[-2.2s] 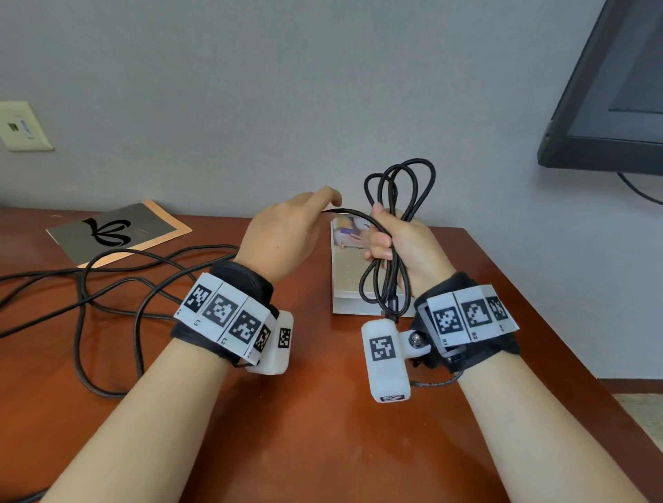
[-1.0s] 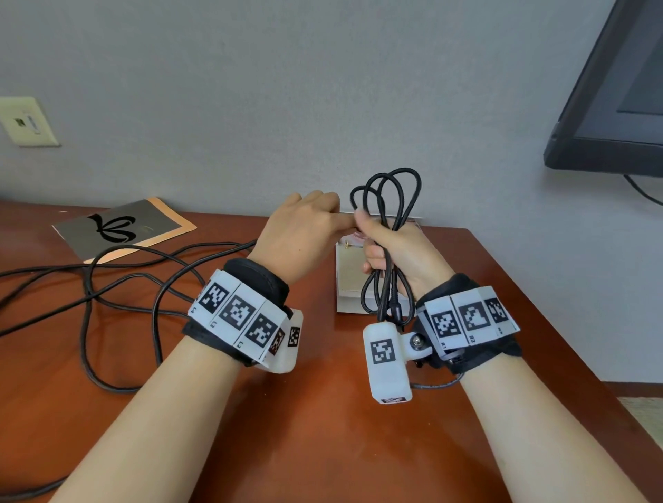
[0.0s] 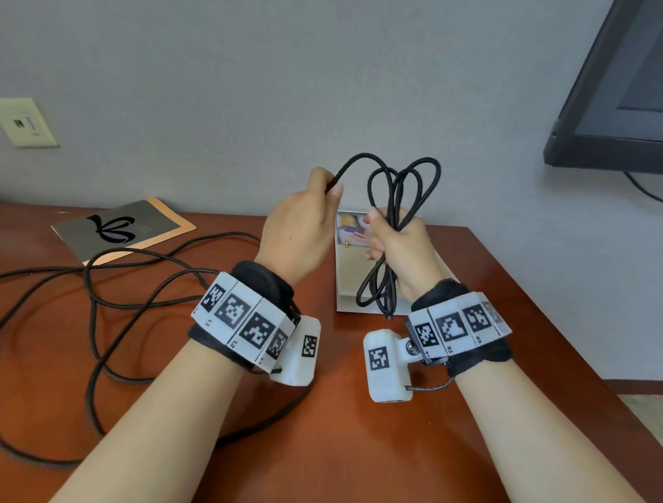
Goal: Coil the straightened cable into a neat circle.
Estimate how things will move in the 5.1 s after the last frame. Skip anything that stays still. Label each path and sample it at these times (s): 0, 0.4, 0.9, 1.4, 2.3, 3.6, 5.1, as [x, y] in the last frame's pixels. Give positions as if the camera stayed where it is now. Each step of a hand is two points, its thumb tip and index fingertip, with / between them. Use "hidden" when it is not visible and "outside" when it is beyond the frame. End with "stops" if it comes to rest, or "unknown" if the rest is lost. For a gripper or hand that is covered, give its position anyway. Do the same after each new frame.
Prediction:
long black cable: [395, 216] [388, 216] [378, 224] [401, 213] [410, 214] [421, 208] [412, 204]
left hand: [340, 184]/[334, 187] [347, 200]/[362, 172] [353, 210]/[370, 186] [351, 194]/[337, 188] [335, 257]/[339, 271] [368, 238]/[397, 204] [315, 210]/[313, 229]
right hand: [370, 211]/[362, 221] [356, 209]/[355, 223] [337, 234]/[345, 236] [374, 196]/[371, 222] [414, 175]/[401, 202] [404, 192]/[395, 212] [385, 186]/[375, 194]

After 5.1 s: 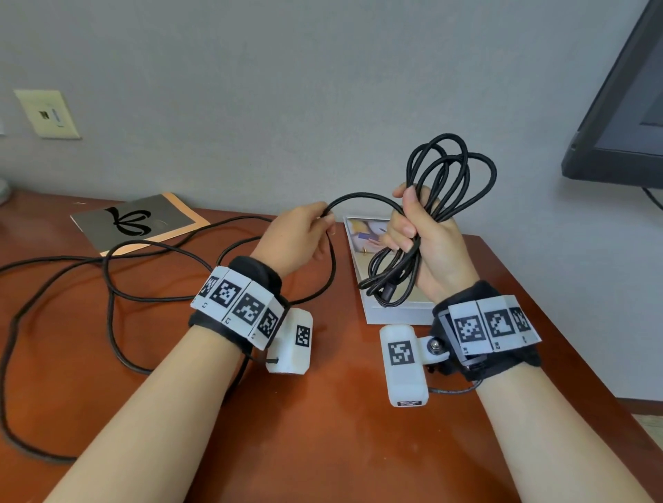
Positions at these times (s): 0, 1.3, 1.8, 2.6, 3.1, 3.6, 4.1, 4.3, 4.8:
long black cable: [430, 211] [404, 227] [464, 208] [433, 214] [440, 213] [447, 210] [456, 208] [456, 207] [448, 195]
left hand: [332, 212]/[329, 230] [366, 214]/[365, 216] [369, 237]/[361, 257] [367, 241]/[407, 186] [373, 244]/[424, 190] [366, 231]/[384, 208] [359, 241]/[372, 189] [362, 248]/[373, 208] [342, 228]/[348, 236]
right hand: [404, 191]/[395, 199] [371, 217]/[367, 231] [442, 185]/[440, 198] [401, 208]/[399, 225] [411, 202]/[407, 219] [421, 191]/[401, 203] [436, 189]/[425, 208] [434, 187]/[428, 210] [426, 181]/[425, 205]

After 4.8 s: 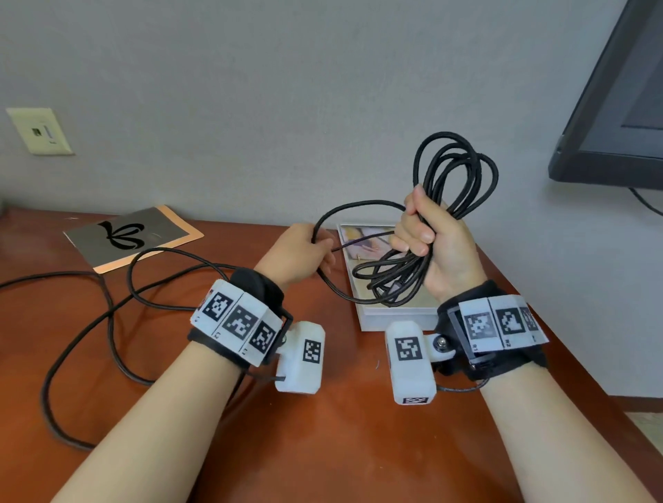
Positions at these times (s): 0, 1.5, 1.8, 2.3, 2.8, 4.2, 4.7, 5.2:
long black cable: [435, 202] [416, 222] [430, 207] [383, 221] [364, 238] [385, 239] [443, 216] [409, 228]
left hand: [333, 237]/[339, 245] [351, 222]/[351, 250] [369, 237]/[368, 265] [336, 229]/[357, 186] [321, 210]/[321, 207] [322, 176]/[304, 204] [317, 194]/[313, 206] [360, 204]/[349, 227]
right hand: [413, 189]/[412, 213] [407, 195]/[402, 218] [415, 193]/[412, 216] [357, 215]/[364, 245] [339, 238]/[346, 264] [359, 221]/[367, 251] [420, 192]/[422, 232] [383, 210]/[390, 245]

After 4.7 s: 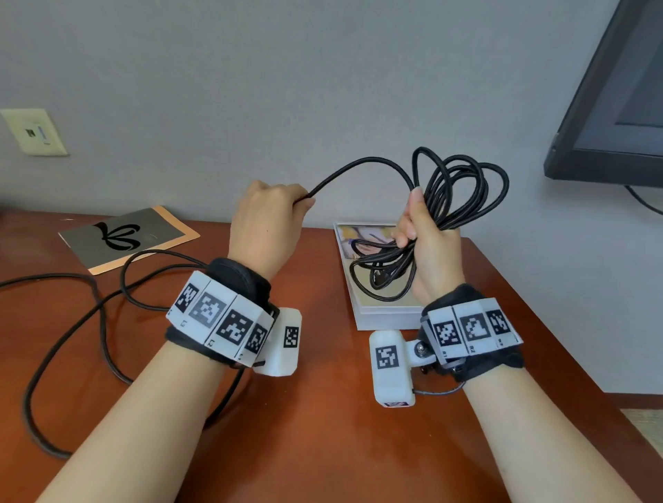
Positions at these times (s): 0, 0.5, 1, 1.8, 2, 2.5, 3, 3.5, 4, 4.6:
long black cable: [437, 215] [403, 226] [382, 234] [432, 213] [428, 208] [407, 218] [417, 226] [417, 222] [390, 220] [375, 239]
left hand: [311, 193]/[307, 206] [354, 202]/[344, 226] [364, 201]/[364, 221] [336, 214]/[323, 258] [330, 225]/[314, 267] [334, 218]/[325, 178] [365, 248]/[393, 224] [370, 232]/[380, 235] [296, 204]/[301, 189] [312, 180]/[318, 174]
right hand: [414, 190]/[416, 230] [377, 208]/[384, 244] [346, 226]/[347, 234] [404, 199]/[406, 203] [400, 194]/[402, 201] [379, 210]/[381, 227] [392, 214]/[385, 214] [390, 215]/[389, 224] [356, 216]/[357, 220] [341, 232]/[357, 261]

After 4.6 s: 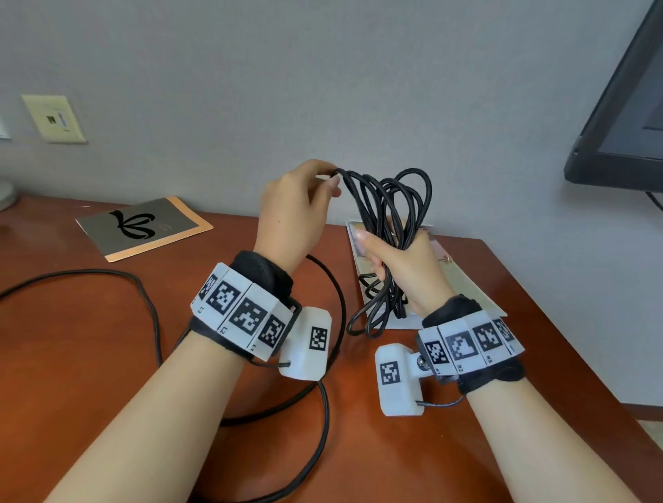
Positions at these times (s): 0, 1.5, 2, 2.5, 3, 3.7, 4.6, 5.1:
long black cable: [394, 236] [457, 207] [472, 202] [456, 208] [415, 222] [411, 226] [423, 220] [407, 223]
left hand: [333, 175]/[338, 169] [348, 259]/[355, 273] [337, 226]/[331, 242] [377, 222]/[386, 224] [371, 222]/[383, 138] [377, 244]/[390, 159] [339, 173]/[338, 189] [343, 162]/[333, 173]
right hand: [359, 228]/[375, 258] [432, 193]/[439, 208] [443, 187]/[452, 200] [424, 198]/[432, 217] [382, 213]/[391, 226] [383, 218]/[386, 224] [395, 212]/[398, 229] [383, 210]/[390, 247]

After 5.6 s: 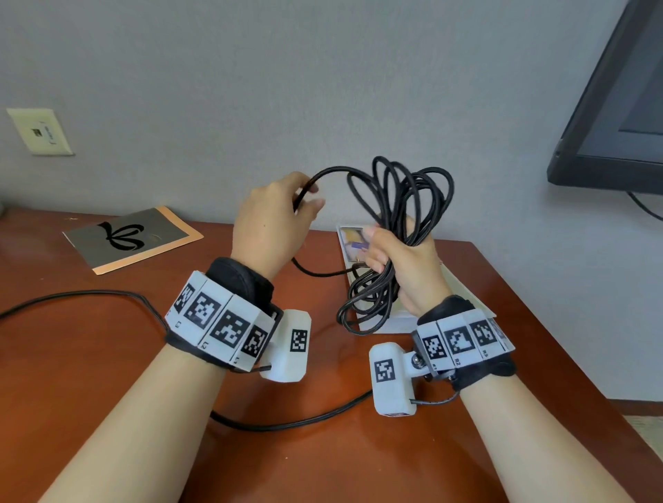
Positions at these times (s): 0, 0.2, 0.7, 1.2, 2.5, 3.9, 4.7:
long black cable: [398, 230] [426, 220] [409, 227] [394, 232] [420, 223] [425, 216] [415, 214]
left hand: [320, 194]/[318, 194] [321, 213]/[321, 220] [365, 252]/[354, 254] [362, 268]/[366, 261] [338, 240]/[337, 210] [353, 271]/[369, 272] [319, 230]/[316, 242]
right hand: [366, 230]/[385, 242] [394, 217]/[412, 231] [378, 218]/[393, 251] [356, 238]/[369, 230] [388, 219]/[397, 235] [393, 214]/[397, 221] [381, 218]/[393, 233]

